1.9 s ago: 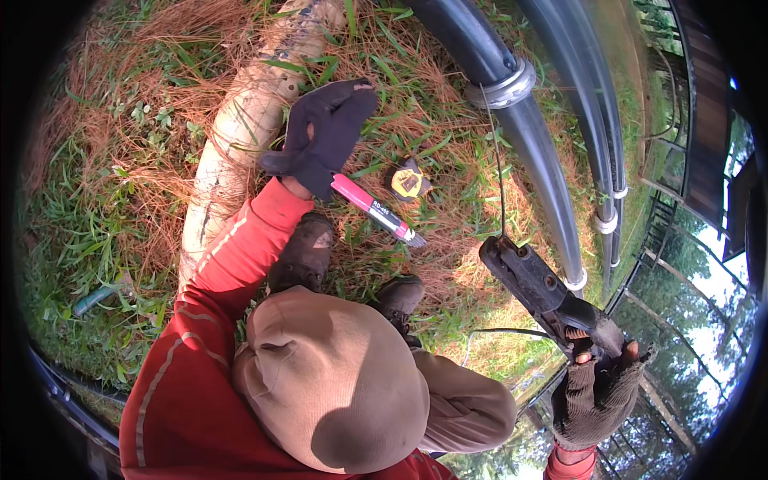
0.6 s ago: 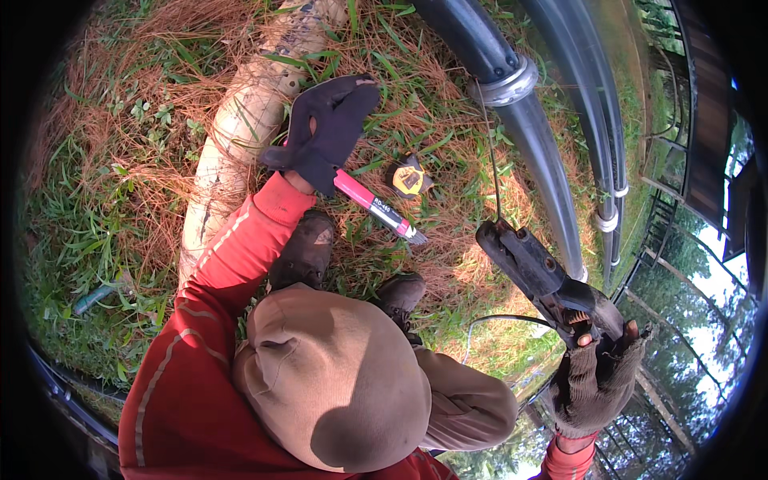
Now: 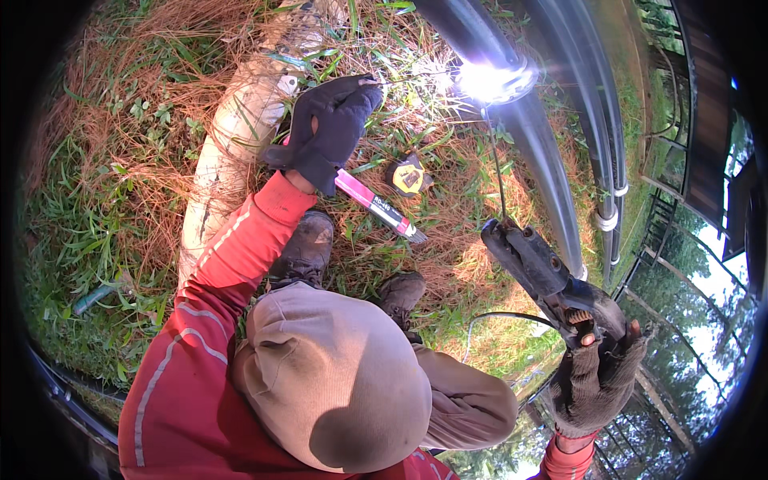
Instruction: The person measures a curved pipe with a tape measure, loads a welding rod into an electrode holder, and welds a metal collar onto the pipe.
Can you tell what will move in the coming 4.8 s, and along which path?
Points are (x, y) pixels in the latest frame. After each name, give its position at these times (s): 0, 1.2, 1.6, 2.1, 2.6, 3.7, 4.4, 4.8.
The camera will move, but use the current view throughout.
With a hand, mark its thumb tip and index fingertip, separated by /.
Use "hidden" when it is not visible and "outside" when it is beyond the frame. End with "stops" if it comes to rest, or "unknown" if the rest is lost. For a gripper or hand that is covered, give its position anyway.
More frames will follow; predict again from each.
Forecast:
black electrode holder: (548, 280) (564, 273) (564, 269) (566, 265) (580, 267) (574, 254) stops
coated welding electrode: (494, 151) (506, 147) (506, 146) (504, 142) (521, 146) (512, 139) (518, 145) (516, 140)
left hand: (363, 92)/(373, 84) (373, 95)/(372, 87) (372, 95)/(375, 87) (378, 96)/(378, 90) (379, 99)/(378, 90) (376, 97)/(376, 90) (374, 95)/(375, 90) (380, 98)/(379, 91)
right hand: (579, 348)/(589, 329) (596, 338)/(604, 316) (596, 336)/(605, 312) (595, 334)/(603, 307) (596, 336)/(615, 317) (590, 326)/(611, 298) (594, 331)/(613, 309) (595, 328)/(614, 306)

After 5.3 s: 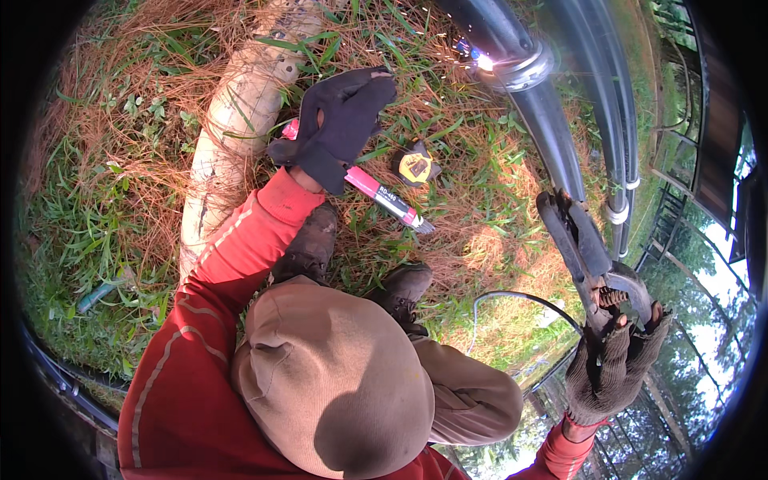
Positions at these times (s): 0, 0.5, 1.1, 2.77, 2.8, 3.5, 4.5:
black electrode holder: (589, 257) (597, 263) (591, 258) (582, 281) (569, 287) (597, 258) (597, 255)
coated welding electrode: (528, 128) (538, 132) (530, 130) (523, 134) (511, 137) (536, 127) (536, 125)
right hand: (600, 329)/(626, 309) (605, 334)/(630, 315) (604, 330)/(629, 310) (603, 332)/(632, 320) (600, 336)/(626, 325) (594, 333)/(625, 312) (598, 327)/(627, 303)

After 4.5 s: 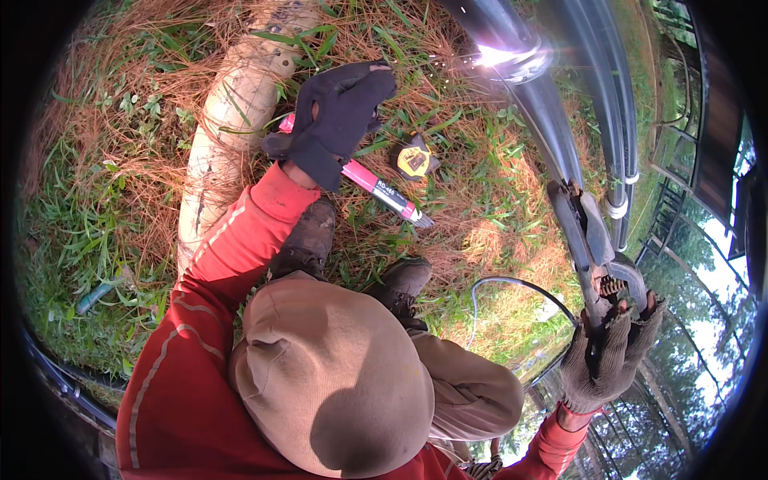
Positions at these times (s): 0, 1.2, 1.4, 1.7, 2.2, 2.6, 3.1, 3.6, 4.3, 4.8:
black electrode holder: (595, 248) (618, 260) (618, 261) (619, 256) (619, 256) (624, 257) (618, 257) (621, 257) (618, 251) (616, 247)
coated welding electrode: (533, 119) (559, 120) (560, 121) (561, 122) (563, 122) (563, 118) (563, 124) (563, 119) (565, 124) (559, 119)
thin bare filler rod: (432, 60) (443, 61) (444, 61) stops
left hand: (386, 79)/(387, 73) (398, 79)/(399, 76) (397, 80)/(402, 73) (397, 84)/(402, 74) (402, 85)/(406, 78) stops
right hand: (596, 321)/(625, 297) (604, 329)/(643, 310) (604, 330)/(642, 312) (605, 327)/(644, 308) (605, 328)/(646, 309) (606, 328)/(649, 310) (604, 327)/(645, 307) (606, 326)/(648, 310) (608, 323)/(643, 301) (607, 320)/(641, 295)

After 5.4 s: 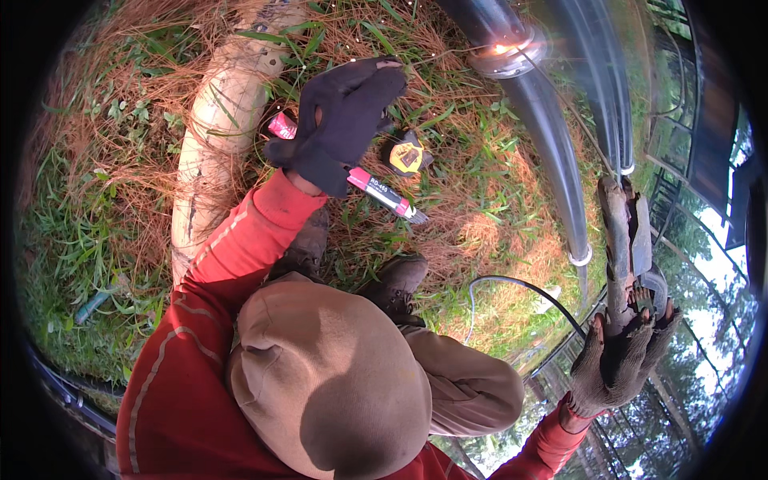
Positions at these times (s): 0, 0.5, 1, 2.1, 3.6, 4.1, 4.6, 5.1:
black electrode holder: (626, 250) (618, 248) (615, 247) (619, 245) (642, 274) (576, 271) (500, 246) (493, 227)
coated welding electrode: (571, 109) (557, 110) (559, 118) (561, 110) (613, 104) (594, 160) (515, 153) (510, 139)
thin bare filler rod: (442, 55) (445, 58) (444, 61) (446, 58) (436, 39) (480, 61) (456, 114) (460, 116)
left hand: (395, 77)/(399, 71) (400, 79)/(402, 73) (396, 82)/(403, 71) (396, 77)/(400, 71) (368, 62)/(374, 58) (420, 71)/(422, 66) (429, 131)/(427, 131) (442, 134)/(433, 141)
right hand: (607, 318)/(650, 302) (603, 319)/(643, 299) (605, 318)/(641, 298) (609, 316)/(644, 296) (610, 324)/(654, 313) (532, 301)/(570, 295) (477, 278)/(511, 273) (474, 260)/(507, 253)

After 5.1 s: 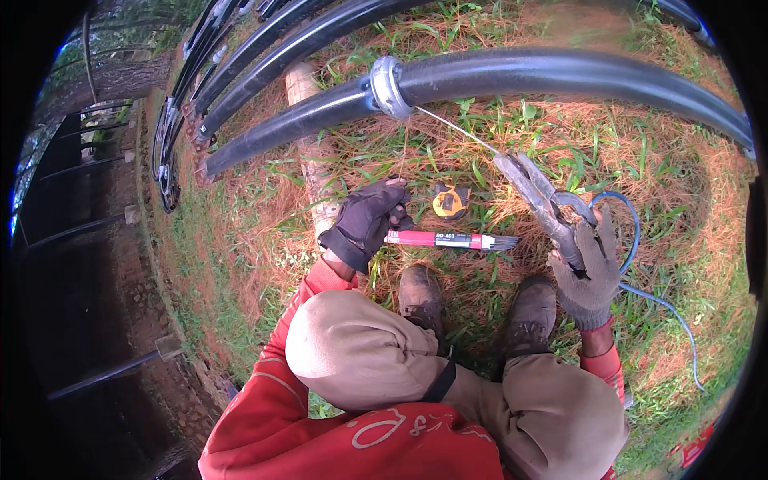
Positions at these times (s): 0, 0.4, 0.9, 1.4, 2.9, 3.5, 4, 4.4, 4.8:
thin bare filler rod: (402, 162) (410, 156) stops
left hand: (396, 184)/(404, 191) (402, 187)/(410, 185) (403, 185)/(411, 183) (410, 196)/(418, 184) (412, 184)/(420, 178) stops
right hand: (562, 256)/(581, 225) (559, 251)/(577, 218) (562, 250)/(577, 217) (559, 250)/(577, 215) (561, 244)/(577, 211) (563, 248)/(584, 214) (564, 248)/(581, 214) (559, 246)/(577, 210) (557, 246)/(575, 210)

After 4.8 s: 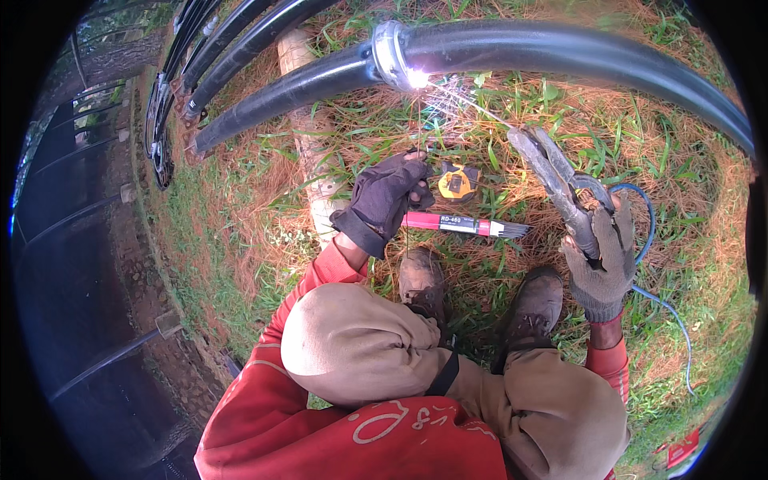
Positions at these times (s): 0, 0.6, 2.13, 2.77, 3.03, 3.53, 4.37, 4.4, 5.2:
black electrode holder: (559, 187) (573, 194) (574, 195) (563, 186) (562, 185) (590, 191) (573, 177) (572, 177) (565, 175)
coated welding electrode: (468, 102) (476, 99) (476, 100) (471, 101) (469, 99) (489, 88) (470, 85) stops
thin bare filler rod: (419, 130) (418, 128) (415, 127) (419, 128) (419, 127) (411, 128) (408, 115) stops
left hand: (416, 165)/(425, 156) (415, 165)/(424, 158) (410, 162)/(421, 153) (416, 162)/(426, 155) (415, 159)/(426, 154) (396, 170)/(409, 164) (406, 158)/(408, 158) (406, 158)/(408, 157) (409, 153)/(413, 153)
right hand: (572, 243)/(597, 210) (581, 250)/(607, 218) (580, 250)/(606, 216) (575, 242)/(599, 210) (575, 241)/(598, 207) (583, 252)/(614, 218) (579, 242)/(608, 208) (579, 241)/(608, 208) (574, 238)/(601, 200)

